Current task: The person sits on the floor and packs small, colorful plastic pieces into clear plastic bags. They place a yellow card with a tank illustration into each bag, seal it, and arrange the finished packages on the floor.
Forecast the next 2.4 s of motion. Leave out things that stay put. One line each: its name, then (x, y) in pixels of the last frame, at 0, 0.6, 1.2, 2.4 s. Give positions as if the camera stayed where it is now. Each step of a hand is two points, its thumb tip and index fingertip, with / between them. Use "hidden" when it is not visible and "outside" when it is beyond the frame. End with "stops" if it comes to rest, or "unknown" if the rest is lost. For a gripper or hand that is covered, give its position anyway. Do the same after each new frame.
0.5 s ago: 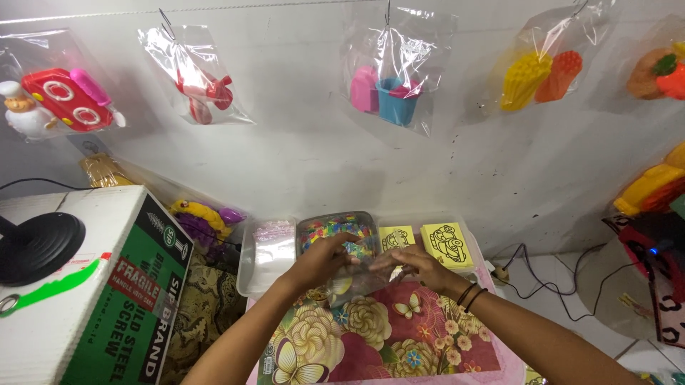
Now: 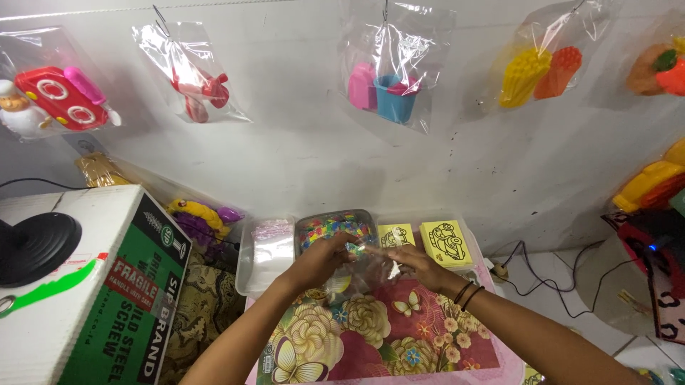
clear plastic bag: (360, 273) (355, 267) (351, 265) (345, 264)
left hand: (352, 256)/(360, 244) (341, 254)/(350, 251) (342, 249)/(348, 244) (336, 252)/(342, 244)
right hand: (395, 252)/(383, 257) (434, 237)/(434, 235) (427, 257)/(439, 244) (439, 244)/(441, 239)

